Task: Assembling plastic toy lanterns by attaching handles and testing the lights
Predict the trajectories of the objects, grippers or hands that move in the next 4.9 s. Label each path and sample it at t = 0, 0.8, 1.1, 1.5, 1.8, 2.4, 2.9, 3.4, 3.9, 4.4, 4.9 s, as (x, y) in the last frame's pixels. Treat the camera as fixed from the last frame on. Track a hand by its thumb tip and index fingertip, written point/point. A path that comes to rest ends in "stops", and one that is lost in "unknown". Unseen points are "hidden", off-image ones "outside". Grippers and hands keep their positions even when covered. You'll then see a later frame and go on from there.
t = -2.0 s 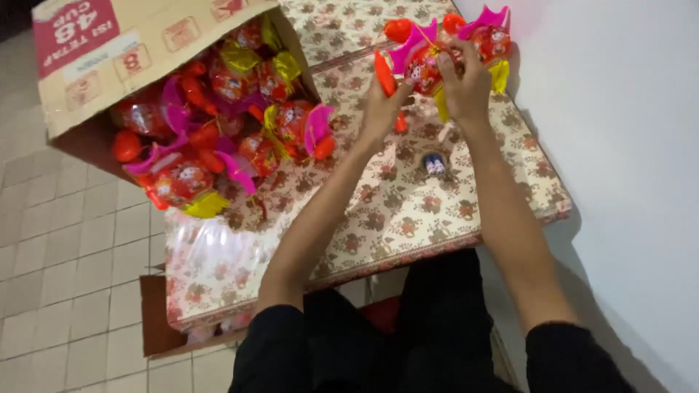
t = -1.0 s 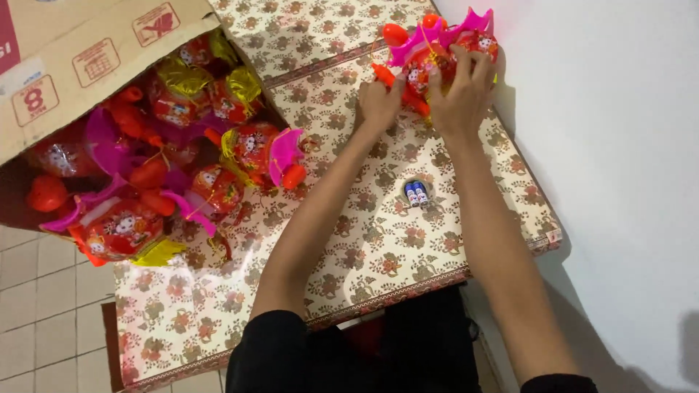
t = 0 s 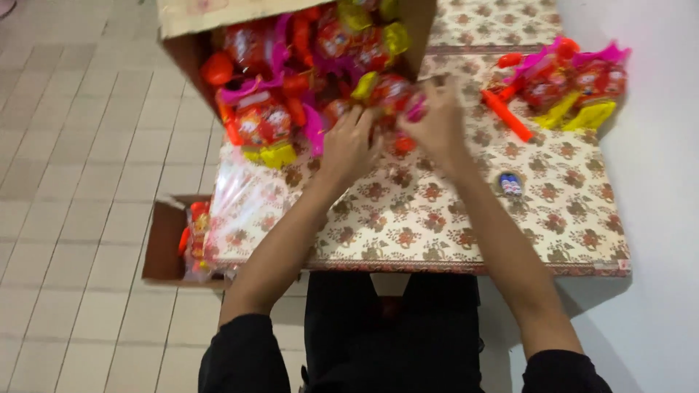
red toy lantern with pink top and yellow tassel: (392, 96) (493, 30) (445, 90) (430, 104) (423, 107) stops
orange-red plastic lantern handle: hidden (377, 137) (384, 161) (396, 167) (397, 168) (389, 174) stops
small orange-red handle cap: hidden (391, 132) (397, 157) (413, 168) (416, 167) (404, 173) stops
left hand: (378, 131)/(379, 116) (395, 140)/(392, 125) (395, 175)/(392, 159) (404, 178)/(404, 163) (403, 179)/(400, 162) (392, 185)/(387, 172) (391, 182)/(390, 162) (390, 171)/(389, 163) (389, 175)/(387, 164) (392, 176)/(391, 161) (393, 180)/(390, 163)
right hand: (399, 127)/(418, 94) (519, 52)/(505, 48) (458, 89)/(473, 102) (445, 114)/(455, 108) (423, 128)/(430, 115) (394, 183)/(405, 173) (398, 179)/(405, 165) (401, 178)/(412, 163) (403, 177)/(410, 162) (401, 178)/(413, 164) (403, 178)/(415, 166)

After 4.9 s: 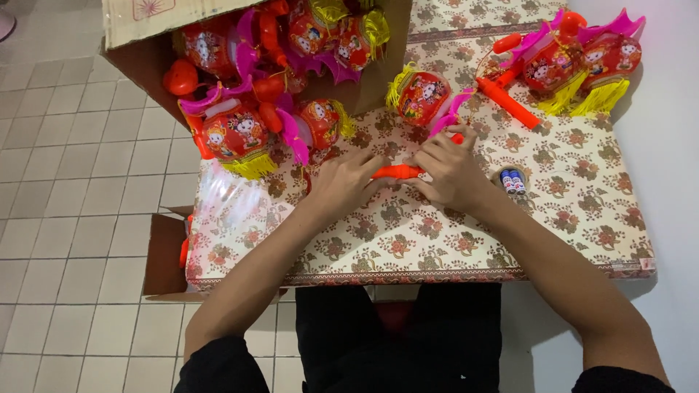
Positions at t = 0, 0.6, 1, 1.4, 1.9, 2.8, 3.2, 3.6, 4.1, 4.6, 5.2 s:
orange-red plastic lantern handle: (382, 172) (382, 174) (383, 175) (381, 172) (379, 166) (395, 184) (394, 185) (396, 184) (394, 185) (379, 162) (378, 159)
blue and white battery: (508, 182) (508, 182) (508, 182) (508, 182) (508, 182) (461, 171) (412, 190) (412, 185) hidden hidden hidden
blue and white battery: (517, 181) (517, 181) (517, 181) (517, 181) (517, 181) (467, 187) (416, 204) (428, 192) (413, 191) (392, 153) hidden
left hand: (391, 182)/(387, 164) (389, 182)/(390, 165) (392, 186)/(393, 164) (396, 179)/(393, 165) (394, 170)/(401, 159) (400, 193)/(411, 173) (394, 190)/(406, 175) (397, 191)/(409, 173) (399, 194)/(410, 172) (388, 175)/(391, 154) (371, 166)/(376, 155)
right hand: (402, 179)/(415, 165) (398, 183)/(415, 167) (402, 181)/(416, 166) (400, 177)/(416, 164) (420, 192)/(421, 165) (474, 179)/(473, 165) (415, 200)/(411, 185) (420, 197)/(441, 195) (405, 198)/(426, 201) (409, 170)/(412, 171) (399, 172)/(399, 156)

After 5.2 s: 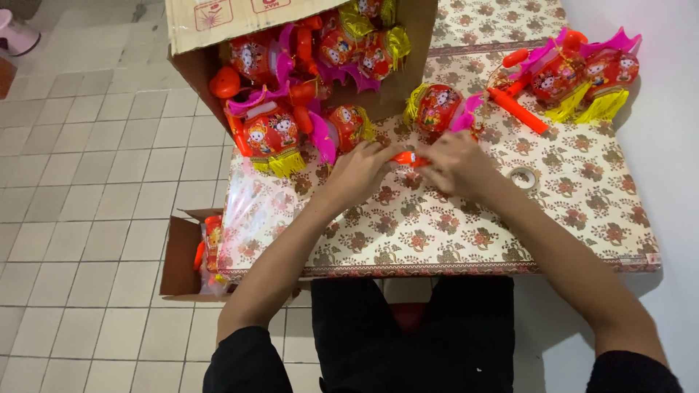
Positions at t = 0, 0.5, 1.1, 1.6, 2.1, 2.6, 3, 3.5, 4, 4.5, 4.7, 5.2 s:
orange-red plastic lantern handle: (401, 158) (401, 176) (399, 168) (400, 171) (402, 168) stops
small orange-red handle cap: (419, 162) (413, 176) (420, 168) (418, 172) (424, 164) stops
left hand: (395, 164)/(399, 155) (397, 181)/(390, 184) (402, 178)/(407, 158) (409, 180)/(410, 165) (407, 179)/(405, 161) (409, 169)/(407, 159) (414, 178)/(413, 159) (410, 177)/(412, 159) (409, 174)/(408, 158) (407, 169)/(404, 162) (408, 174)/(405, 158) (410, 174)/(400, 175)
right hand: (419, 171)/(419, 157) (415, 180)/(414, 172) (419, 175)/(419, 162) (415, 177)/(416, 164) (422, 171)/(423, 159) stops

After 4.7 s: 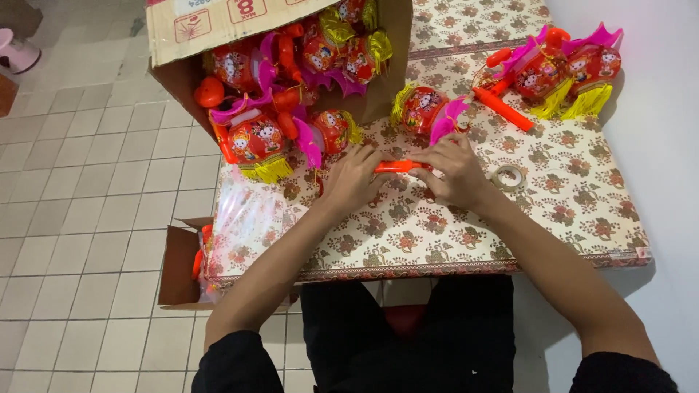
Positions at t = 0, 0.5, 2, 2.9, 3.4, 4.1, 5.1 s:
red toy lantern with pink top and yellow tassel: (424, 109) (424, 109) (424, 109) (424, 109) (424, 109) (429, 140) (419, 150)
orange-red plastic lantern handle: (390, 167) (392, 168) (391, 169) (398, 167) (402, 170) (360, 131) (363, 134)
small orange-red handle cap: (413, 166) (408, 167) (413, 167) (417, 165) (420, 166) (366, 113) (368, 115)
left hand: (393, 176)/(390, 161) (395, 176)/(387, 178) (392, 180)/(388, 163) (389, 165)/(383, 168) (402, 178)/(393, 164) (355, 141)/(366, 131) (358, 138)/(376, 146)
right hand: (409, 173)/(407, 160) (409, 172)/(408, 161) (410, 167)/(417, 163) (413, 166)/(418, 161) (416, 167)/(420, 160) (415, 176)/(423, 111) (421, 158)/(417, 126)

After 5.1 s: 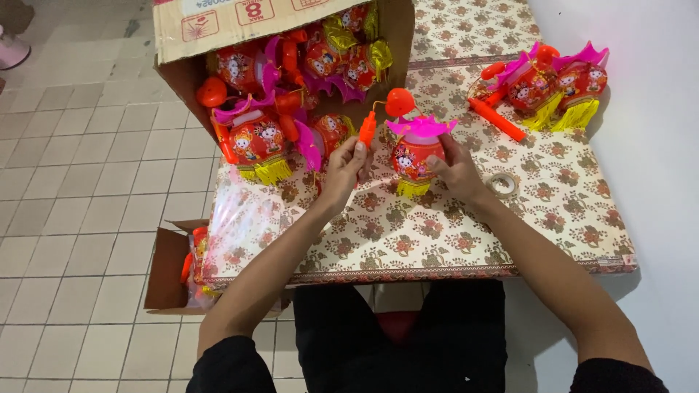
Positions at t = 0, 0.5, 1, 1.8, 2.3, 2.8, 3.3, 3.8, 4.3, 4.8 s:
red toy lantern with pink top and yellow tassel: (418, 155) (421, 153) (421, 153) (440, 137) (446, 127) (449, 123) stops
orange-red plastic lantern handle: (365, 138) (373, 145) (373, 143) (375, 143) (386, 173) (391, 177) (393, 176) (387, 177) (392, 175) (392, 172)
small orange-red handle cap: (370, 119) (380, 125) (381, 126) (385, 129) (407, 167) (403, 175) stops
left hand: (360, 141)/(376, 150) (371, 148)/(385, 143) (367, 147)/(383, 157) (368, 146)/(382, 160) (387, 185)/(388, 169) (392, 185)/(392, 172) (391, 182)/(390, 173) (389, 190)/(388, 169) (389, 184)/(385, 176) (392, 178)/(388, 167)
right hand: (421, 162)/(418, 132) (426, 156)/(425, 133) (428, 156)/(425, 138) (425, 153)/(455, 117) (438, 149)/(445, 110) (397, 180)/(400, 164) (400, 183)/(408, 170) (398, 183)/(408, 164) (403, 179)/(410, 163) (404, 177)/(409, 160)

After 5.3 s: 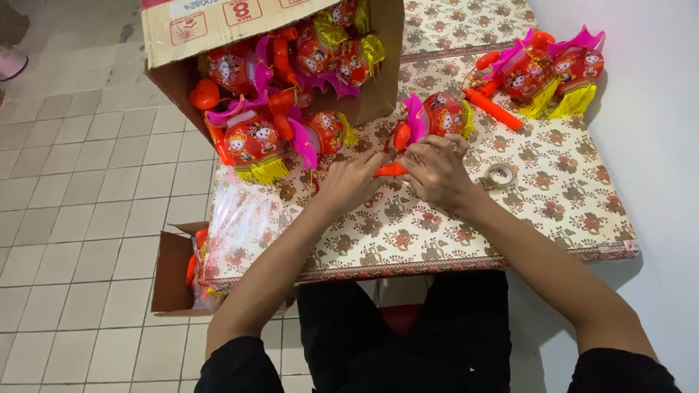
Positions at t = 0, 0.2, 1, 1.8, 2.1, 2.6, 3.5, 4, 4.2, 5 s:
blue and white battery: hidden hidden hidden hidden hidden hidden (504, 145) (504, 178) stops
left hand: (392, 182)/(387, 165) (388, 171)/(382, 164) (385, 179)/(389, 167) (388, 188)/(389, 169) (390, 175)/(389, 172) (390, 175)/(391, 163) (383, 167)/(391, 153) (388, 176)/(396, 162) (387, 170)/(399, 161) (382, 164)/(387, 149)
right hand: (398, 174)/(403, 157) (400, 172)/(405, 156) (398, 173)/(402, 157) (395, 176)/(400, 161) (399, 169)/(401, 157) (396, 176)/(400, 160) (510, 130)/(508, 141) (485, 159)/(514, 161) (434, 161)/(445, 171) (411, 174)/(397, 168)

